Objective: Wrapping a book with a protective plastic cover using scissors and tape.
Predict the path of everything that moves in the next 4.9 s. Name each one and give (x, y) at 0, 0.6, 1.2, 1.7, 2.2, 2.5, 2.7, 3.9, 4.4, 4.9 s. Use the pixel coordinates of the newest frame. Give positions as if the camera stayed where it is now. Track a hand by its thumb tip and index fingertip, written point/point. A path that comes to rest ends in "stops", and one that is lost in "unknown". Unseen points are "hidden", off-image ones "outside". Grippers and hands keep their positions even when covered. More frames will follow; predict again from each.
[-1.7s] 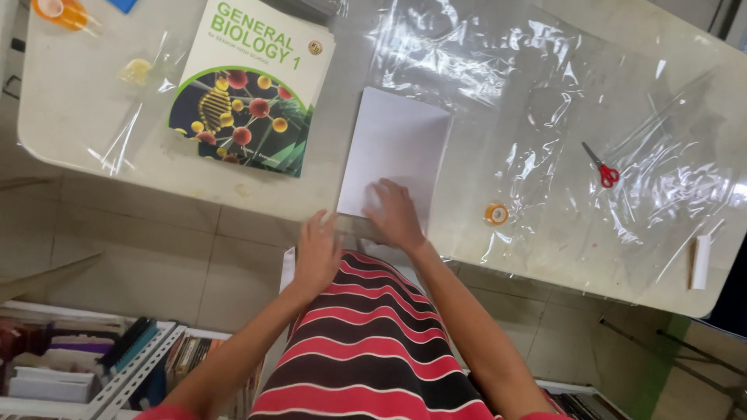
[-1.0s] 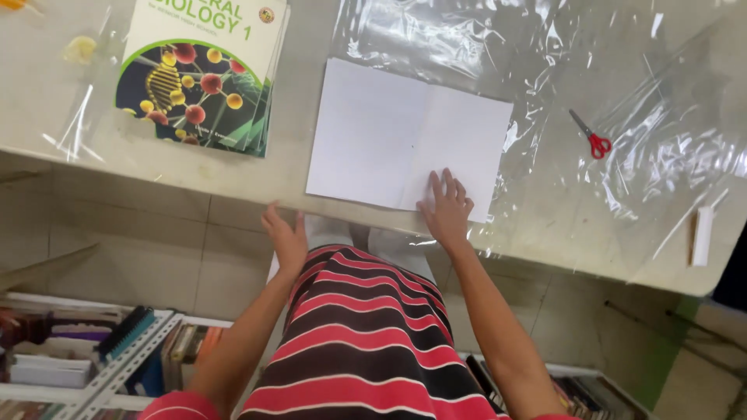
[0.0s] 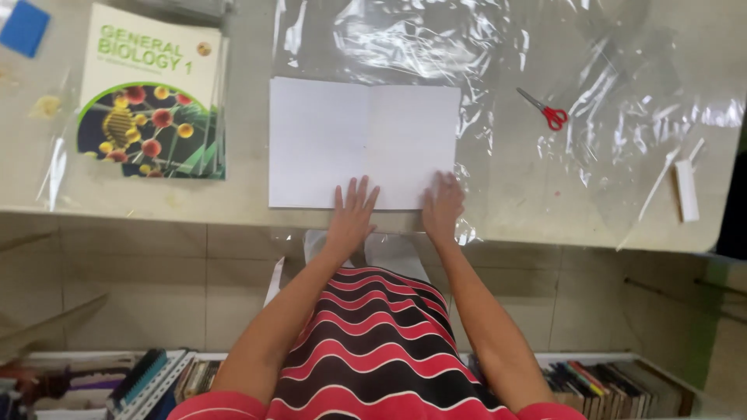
small orange tape roll: (443, 178) (443, 178) (446, 180) (468, 177) (480, 195) (454, 196) (468, 194) (546, 183) stops
left hand: (376, 228)/(377, 187) (376, 211)/(372, 172) (379, 210)/(377, 173) (379, 210)/(378, 171) (377, 209)/(375, 173) (378, 207)/(376, 172) (378, 205)/(377, 171) (454, 215)/(458, 185) (411, 227)/(421, 199) (419, 214)/(418, 211)
right hand: (421, 198)/(431, 175) (478, 188)/(495, 178) (466, 186)/(464, 180) (464, 181)/(470, 168) (522, 176)/(524, 167) (464, 211)/(480, 189) (452, 210)/(450, 192) (559, 134)/(572, 111) (546, 130)/(555, 122) (466, 178)/(463, 165)

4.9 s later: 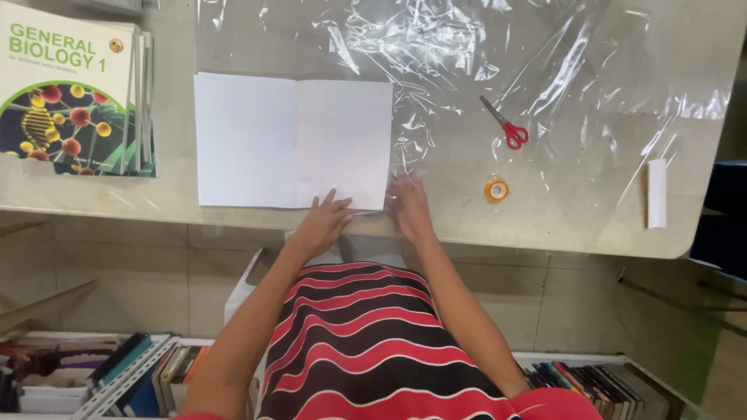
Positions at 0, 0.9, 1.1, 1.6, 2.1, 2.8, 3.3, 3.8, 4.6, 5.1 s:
book with blank white inside cover: (294, 142) (295, 140) (294, 137) (294, 141) (295, 142) (301, 137) (308, 136) (313, 141) (317, 144) (307, 140)
left hand: (350, 219)/(354, 214) (327, 227)/(351, 201) (327, 226)/(349, 200) (334, 227)/(338, 216) (292, 227)/(306, 202) (281, 223)/(293, 200) (223, 182)/(196, 151) (220, 179)/(193, 146) (231, 185)/(216, 154) (245, 222)/(262, 196)
right hand: (402, 182)/(405, 169) (396, 212)/(413, 213) (403, 207)/(409, 209) (428, 214)/(430, 205) (416, 222)/(414, 214) (307, 209)/(293, 182) (368, 178)/(402, 166) (383, 189)/(402, 183) (386, 197)/(402, 191) (307, 225)/(314, 211)

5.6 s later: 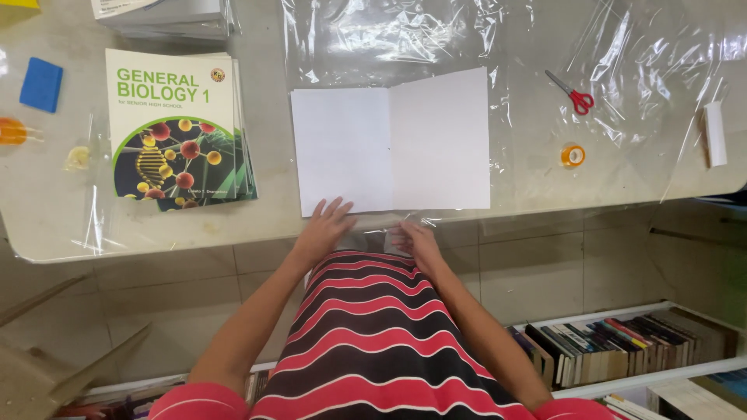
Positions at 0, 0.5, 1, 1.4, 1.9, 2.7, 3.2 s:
left hand: (340, 231)/(352, 218) (301, 230)/(302, 224) (299, 208)/(298, 205) (298, 244)/(304, 234) (302, 241)/(302, 235) (301, 229)/(301, 226) (337, 241)/(328, 224)
right hand: (403, 223)/(395, 225) (411, 216)/(404, 221) (420, 206)/(414, 221) (455, 198)/(454, 213) (471, 196)/(468, 201) (472, 189)/(471, 190) (470, 191)/(475, 191)

